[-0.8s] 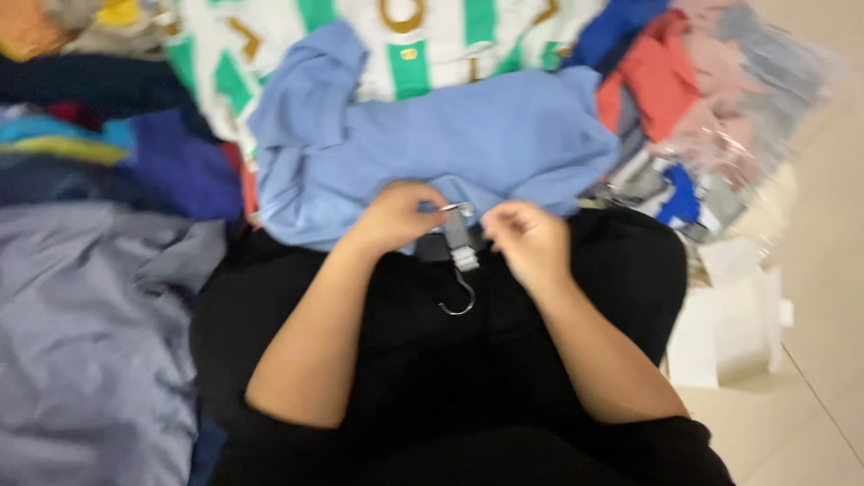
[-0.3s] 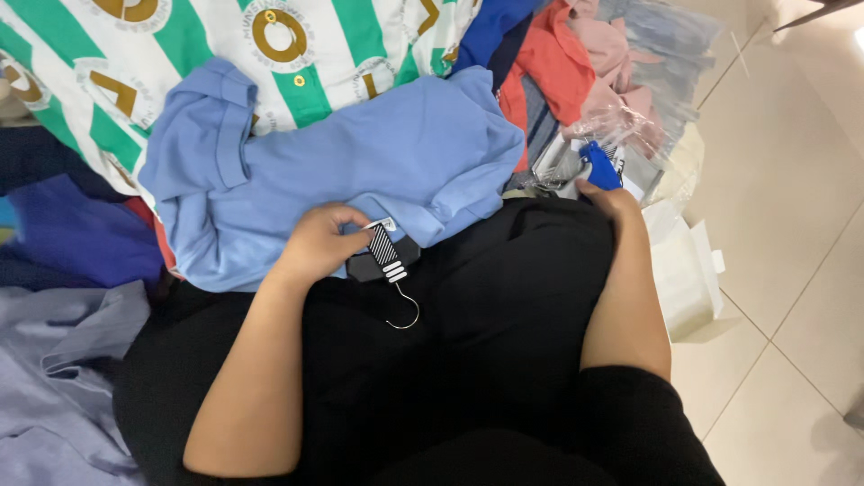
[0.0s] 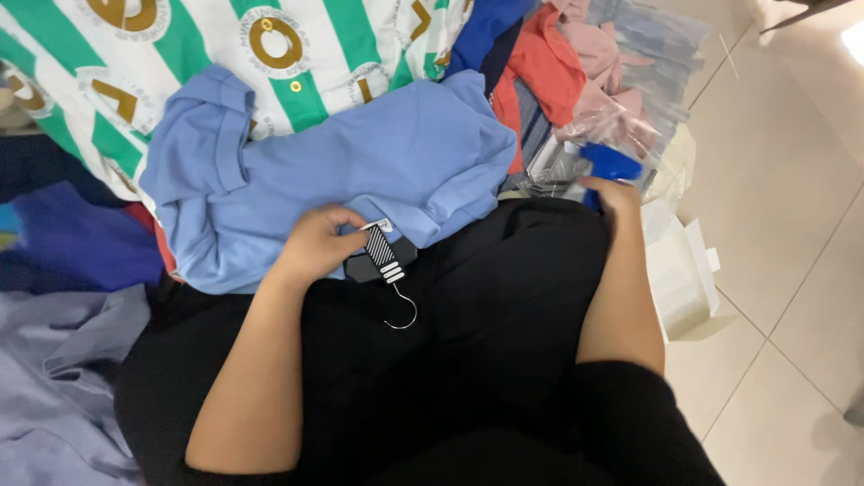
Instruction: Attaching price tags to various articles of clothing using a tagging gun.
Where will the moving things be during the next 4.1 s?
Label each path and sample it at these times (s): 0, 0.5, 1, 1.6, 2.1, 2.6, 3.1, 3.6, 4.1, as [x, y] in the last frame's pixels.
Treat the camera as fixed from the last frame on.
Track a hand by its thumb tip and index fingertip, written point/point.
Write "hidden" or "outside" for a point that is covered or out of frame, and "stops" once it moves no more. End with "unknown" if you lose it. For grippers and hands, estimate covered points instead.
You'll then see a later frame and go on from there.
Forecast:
blue and white tagging gun: [606, 166] [433, 257] [406, 258] [420, 249] [410, 253] [415, 249] [408, 253] [400, 254] [417, 247]
left hand: [371, 244]/[371, 236] [368, 241]/[373, 231] [362, 244]/[372, 231] [363, 241]/[372, 232] [362, 239]/[370, 231] [364, 239]/[371, 232] [365, 241]/[370, 238] [359, 228]/[369, 224] [366, 239]/[371, 231]
right hand: [572, 188]/[602, 190] [442, 273]/[444, 253] [409, 278]/[412, 269] [433, 274]/[443, 273] [423, 270]/[432, 275] [429, 273]/[442, 280] [417, 274]/[427, 277] [403, 277]/[410, 263] [420, 275]/[421, 244]

